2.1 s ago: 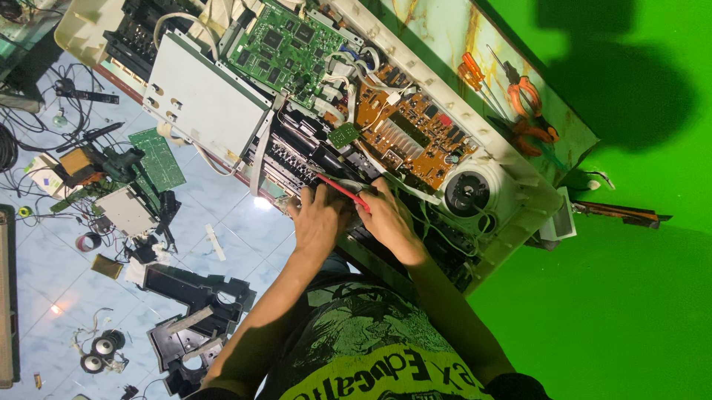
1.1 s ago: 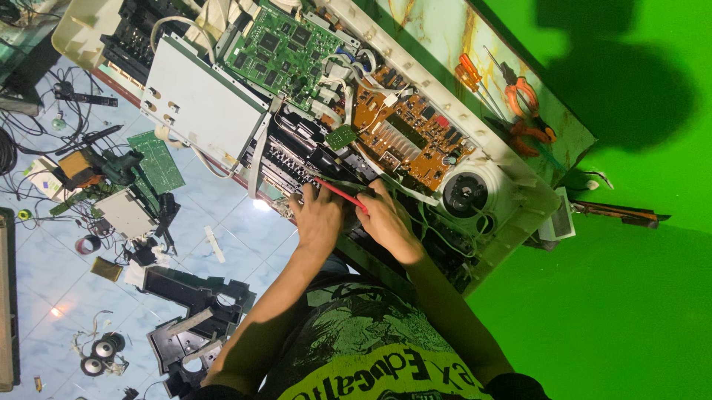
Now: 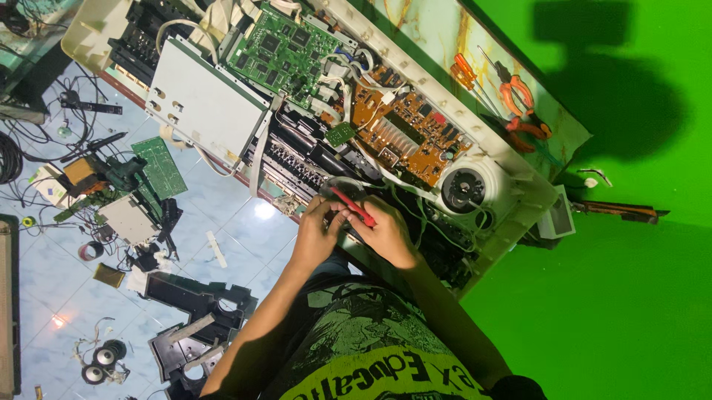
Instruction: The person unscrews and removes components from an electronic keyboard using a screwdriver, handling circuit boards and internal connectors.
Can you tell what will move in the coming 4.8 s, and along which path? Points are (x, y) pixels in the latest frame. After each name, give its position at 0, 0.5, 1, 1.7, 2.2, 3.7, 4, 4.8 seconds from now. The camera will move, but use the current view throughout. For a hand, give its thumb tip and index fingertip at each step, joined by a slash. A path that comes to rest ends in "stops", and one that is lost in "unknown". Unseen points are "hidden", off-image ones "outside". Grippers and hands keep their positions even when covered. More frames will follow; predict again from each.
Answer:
red screwdriver with yellow cap: (355, 208) (372, 223) (427, 278) (454, 312) (459, 300) (449, 276) stops
left hand: (347, 213)/(342, 208) (356, 228)/(352, 222) (413, 281)/(414, 272) (421, 297)/(425, 292) (429, 291)/(434, 287) (434, 287)/(436, 281) (432, 290)/(437, 281) (430, 291)/(434, 281)
right hand: (349, 217)/(354, 210) (361, 234)/(365, 226) (412, 285)/(418, 280) (441, 320)/(447, 317) (445, 311)/(450, 304) (444, 304)/(442, 289) stops

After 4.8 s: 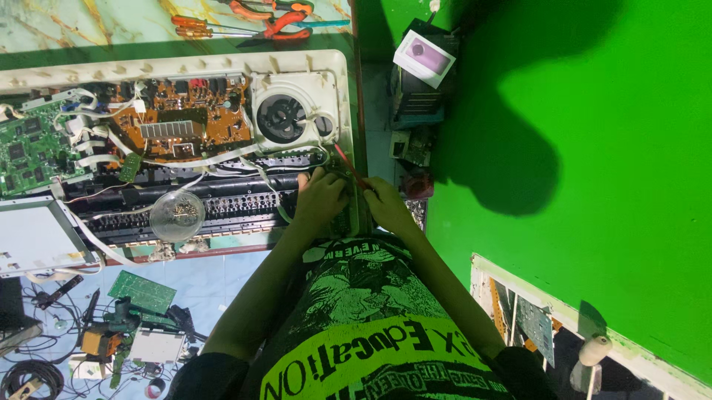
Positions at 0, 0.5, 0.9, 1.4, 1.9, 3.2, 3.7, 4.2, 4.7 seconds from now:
red screwdriver with yellow cap: (353, 170) (353, 169) (353, 169) (353, 169) (354, 169) (352, 170) (354, 183) (355, 183) (343, 202)
right hand: (366, 191)/(362, 182) (368, 190)/(362, 182) (367, 190)/(362, 183) (367, 190)/(362, 181) (369, 189)/(362, 181) (367, 189)/(361, 181) (360, 192)/(357, 187) (361, 199)/(361, 192) (352, 216)/(351, 200)

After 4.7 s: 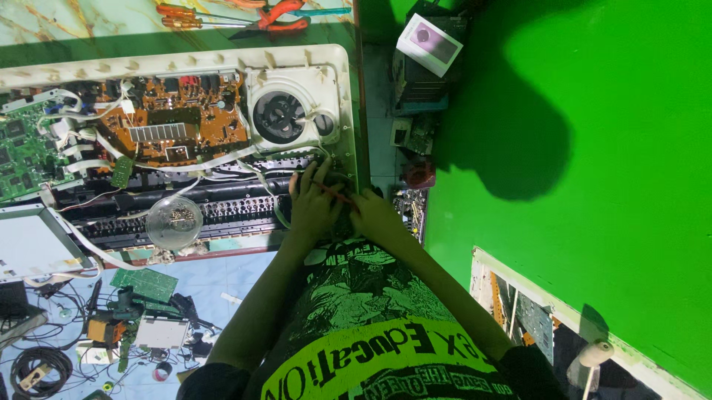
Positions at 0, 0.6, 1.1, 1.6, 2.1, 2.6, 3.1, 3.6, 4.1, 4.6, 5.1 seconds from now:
red screwdriver with yellow cap: (344, 199) (344, 202) (343, 203) (342, 204) (343, 204) (344, 205) (344, 203) (319, 187) (260, 196) (232, 190) (228, 192)
left hand: (342, 200)/(340, 184) (342, 203)/(340, 187) (342, 199)/(340, 183) (340, 206)/(343, 193) (341, 206)/(344, 198) (342, 209)/(344, 204) (341, 205)/(346, 198) (310, 208)/(304, 191) (234, 221)/(232, 217) (214, 227)/(208, 213) (214, 210)/(208, 208)
right hand: (353, 214)/(352, 197) (353, 218)/(355, 199) (352, 217)/(353, 199) (353, 219)/(355, 201) (355, 219)/(355, 204) (354, 220)/(356, 208) (353, 218)/(354, 208) (328, 198)/(327, 187) (275, 204)/(274, 197) (235, 203)/(242, 195) (229, 205)/(239, 194)

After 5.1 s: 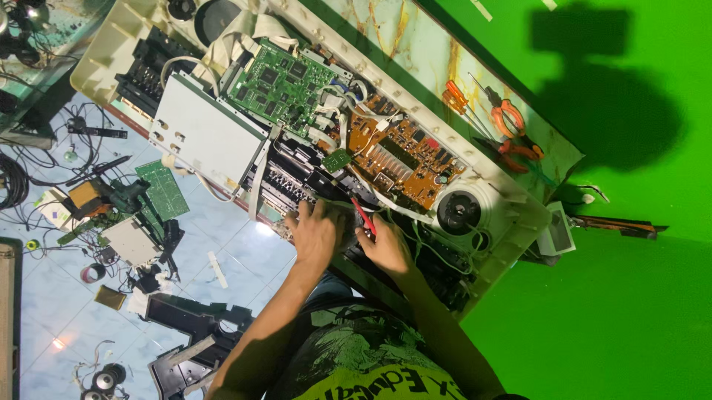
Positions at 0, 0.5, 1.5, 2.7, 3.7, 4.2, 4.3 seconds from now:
red screwdriver with yellow cap: (366, 219) (361, 224) (369, 229) (343, 224) (350, 224) (361, 214) (364, 214)
left hand: (340, 219)/(334, 211) (343, 225)/(337, 220) (348, 234)/(347, 226) (337, 236)/(334, 221) (340, 231)/(337, 219) stops
right hand: (357, 229)/(371, 228) (355, 236)/(365, 235) (357, 236)/(366, 223) (355, 237)/(356, 223) stops

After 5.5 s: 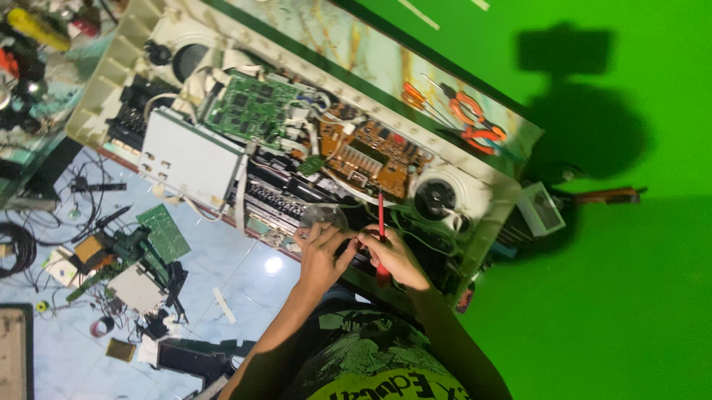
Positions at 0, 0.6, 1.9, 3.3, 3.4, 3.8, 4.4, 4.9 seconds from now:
red screwdriver with yellow cap: (382, 231) (436, 277) (451, 284) (464, 310) (466, 305) (491, 306) stops
left hand: (356, 243)/(353, 236) (422, 282)/(424, 275) (437, 289)/(433, 283) (431, 292)/(435, 284) (435, 288)/(438, 280) (436, 285)/(433, 282) (433, 288)/(432, 282) (439, 289)/(437, 283)
right hand: (362, 236)/(360, 240) (426, 299)/(435, 275) (446, 306)/(452, 284) (450, 327)/(459, 294) (454, 312)/(456, 293) (481, 304)/(475, 297) stops

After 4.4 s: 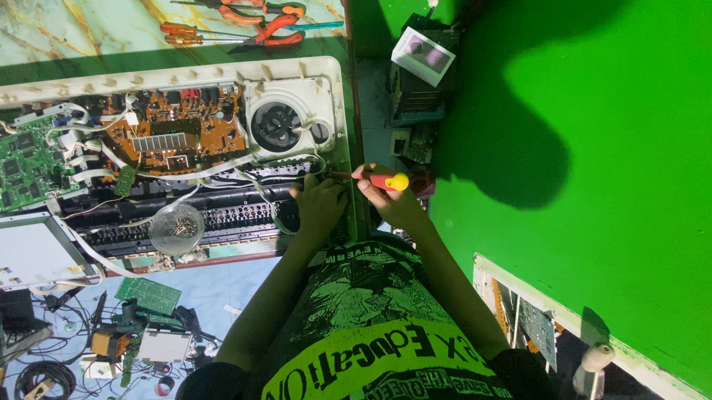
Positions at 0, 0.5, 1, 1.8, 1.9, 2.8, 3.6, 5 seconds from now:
red screwdriver with yellow cap: (376, 180) (379, 179) (379, 181) (370, 184) (368, 184) (367, 185) (365, 187) (351, 190)
right hand: (359, 182)/(356, 179) (361, 183)/(358, 178) (360, 185)/(357, 179) (357, 190)/(361, 184) (355, 190)/(359, 184) (353, 190)/(357, 183) (351, 191)/(356, 185) (344, 202)/(346, 173)

